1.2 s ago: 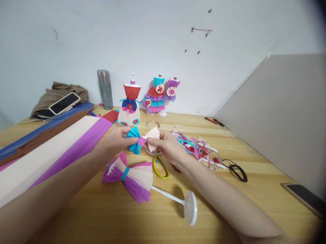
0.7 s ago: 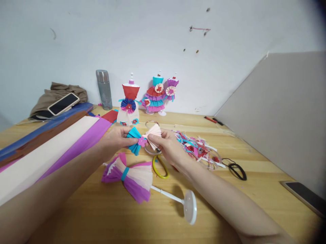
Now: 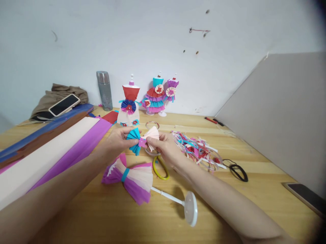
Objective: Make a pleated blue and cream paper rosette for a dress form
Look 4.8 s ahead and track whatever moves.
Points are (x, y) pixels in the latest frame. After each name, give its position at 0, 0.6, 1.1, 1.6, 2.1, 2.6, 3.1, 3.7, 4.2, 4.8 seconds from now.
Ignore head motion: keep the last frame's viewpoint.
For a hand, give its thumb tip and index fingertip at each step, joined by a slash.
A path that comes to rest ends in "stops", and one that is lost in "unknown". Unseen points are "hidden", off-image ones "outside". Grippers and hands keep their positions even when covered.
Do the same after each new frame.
cream pleated paper fan: (152, 138) (152, 138) (153, 138) (153, 142) (155, 140) (162, 135) (158, 136) (157, 136) (157, 137) (158, 139)
left hand: (142, 141)/(140, 140) (142, 140)/(140, 139) (137, 142)/(140, 144) (139, 148)/(140, 153) (139, 150)/(138, 147) (141, 137)/(142, 131) (143, 137)/(142, 134) (145, 140)/(143, 136) (145, 143)/(141, 142) (144, 140)/(142, 141)
right hand: (145, 139)/(146, 143) (145, 138)/(146, 142) (146, 140)/(151, 145) (146, 144)/(147, 150) (149, 141)/(147, 147) (153, 136)/(154, 140) (148, 138)/(152, 144) (148, 137)/(151, 144) (146, 138)/(151, 145) (148, 140)/(153, 147)

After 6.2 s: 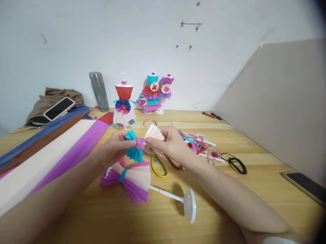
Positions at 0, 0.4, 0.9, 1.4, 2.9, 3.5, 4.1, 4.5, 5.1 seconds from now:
blue pleated paper fan with pink flower: (134, 146) (133, 145) (130, 143) (130, 146) (131, 146) (132, 147) (130, 140) stops
left hand: (139, 142)/(137, 142) (140, 143)/(136, 145) (142, 146)/(137, 137) (142, 147)/(137, 148) (142, 147)/(139, 145) (143, 148)/(141, 144) (141, 145)/(142, 127) (140, 145)/(139, 125) (140, 146)/(138, 125)
right hand: (144, 140)/(152, 147) (142, 140)/(151, 147) (141, 140)/(148, 148) (141, 140)/(150, 148) (146, 146)/(135, 140) (146, 147)/(139, 147) (143, 142)/(137, 141) (142, 143)/(136, 137) (144, 144)/(138, 145)

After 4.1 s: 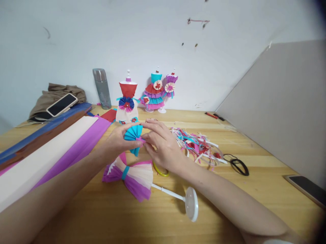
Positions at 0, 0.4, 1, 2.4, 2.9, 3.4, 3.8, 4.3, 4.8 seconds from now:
blue pleated paper fan with pink flower: (133, 138) (133, 137) (135, 139) (142, 128) (137, 132) (137, 135) (134, 136) (134, 133) (134, 127)
cream pleated paper fan: hidden hidden hidden (157, 136) (153, 138) (154, 138) (151, 140) (147, 142) (144, 144)
left hand: (144, 143)/(145, 126) (144, 143)/(143, 123) (144, 144)/(142, 123) (152, 145)/(149, 141) (151, 141)/(142, 140) (146, 140)/(144, 138) (146, 137)/(145, 134) (144, 133)/(139, 135) (141, 135)/(136, 135)
right hand: (147, 141)/(140, 139) (145, 141)/(140, 135) (147, 143)/(141, 143) (153, 133)/(150, 133) (144, 136)/(143, 137) (142, 137)/(141, 137) (144, 137)/(139, 139) (141, 138)/(137, 138) (146, 134)/(138, 137)

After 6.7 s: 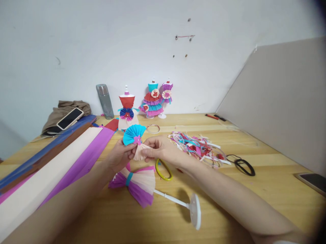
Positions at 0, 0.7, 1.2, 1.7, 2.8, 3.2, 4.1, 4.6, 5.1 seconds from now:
blue pleated paper fan with pink flower: (134, 134) (138, 136) (140, 133) (139, 135) (141, 132) (139, 134) (147, 150) (148, 156) (145, 155)
cream pleated paper fan: (142, 152) (145, 153) (147, 149) (145, 151) (146, 148) (143, 149) (148, 132) stops
left hand: (139, 142)/(133, 147) (141, 144)/(137, 146) (139, 141)/(143, 139) (144, 143)/(144, 143) (147, 152)/(148, 144) (141, 153)/(140, 148) unknown
right hand: (139, 154)/(142, 154) (142, 153)/(144, 156) (144, 149)/(146, 153) (143, 150)/(142, 154) (142, 150)/(146, 154) (144, 148)/(147, 149) (156, 137)/(152, 138) (157, 140)/(151, 142) (155, 139)/(151, 142)

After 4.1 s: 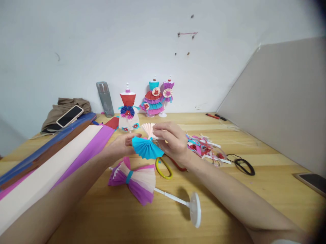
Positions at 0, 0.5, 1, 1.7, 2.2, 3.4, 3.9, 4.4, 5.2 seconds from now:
blue pleated paper fan with pink flower: (147, 148) (148, 154) (146, 153) (139, 151) (137, 151) (143, 137) (140, 144) (137, 147) (143, 144)
cream pleated paper fan: (149, 130) (150, 132) (148, 132) (145, 136) (146, 147) (150, 146) (148, 144) (147, 146) (154, 148)
right hand: (157, 135)/(152, 136) (158, 139)/(152, 140) (156, 137)/(151, 140) (151, 146)/(142, 128) (149, 146)/(143, 146) (147, 146)/(147, 150) (145, 148)/(147, 149) (148, 148)/(149, 149) (147, 145)/(147, 146)

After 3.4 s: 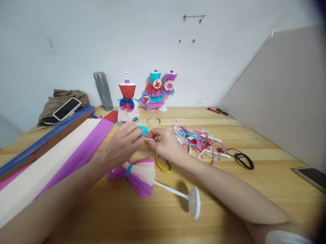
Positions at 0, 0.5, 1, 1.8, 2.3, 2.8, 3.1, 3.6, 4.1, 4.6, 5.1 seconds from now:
blue pleated paper fan with pink flower: (143, 131) (140, 138) (137, 141) (143, 138) (142, 135) (132, 133) (132, 133) (136, 136) (136, 128) (136, 131) (136, 131)
cream pleated paper fan: (150, 140) (148, 138) (147, 140) (155, 142) (153, 141) (153, 142) (153, 142) (153, 139) (145, 134) (153, 142) (154, 141)
left hand: (144, 140)/(142, 141) (139, 138)/(146, 135) (141, 139)/(140, 140) (137, 138)/(142, 141) (137, 137)/(139, 139) (136, 139)/(139, 141) (136, 138)/(139, 140) (142, 137)/(143, 133) (140, 137)/(144, 139) (139, 139)/(144, 140) (136, 141)/(142, 144)
right hand: (147, 140)/(147, 144) (145, 142)/(147, 143) (148, 142)/(149, 143) (147, 139)/(147, 140) (144, 137)/(147, 138) (145, 137)/(147, 137) (145, 137)/(147, 138) (148, 136)/(148, 138) (146, 137)/(147, 139) (146, 137)/(147, 139) (147, 138)/(150, 138)

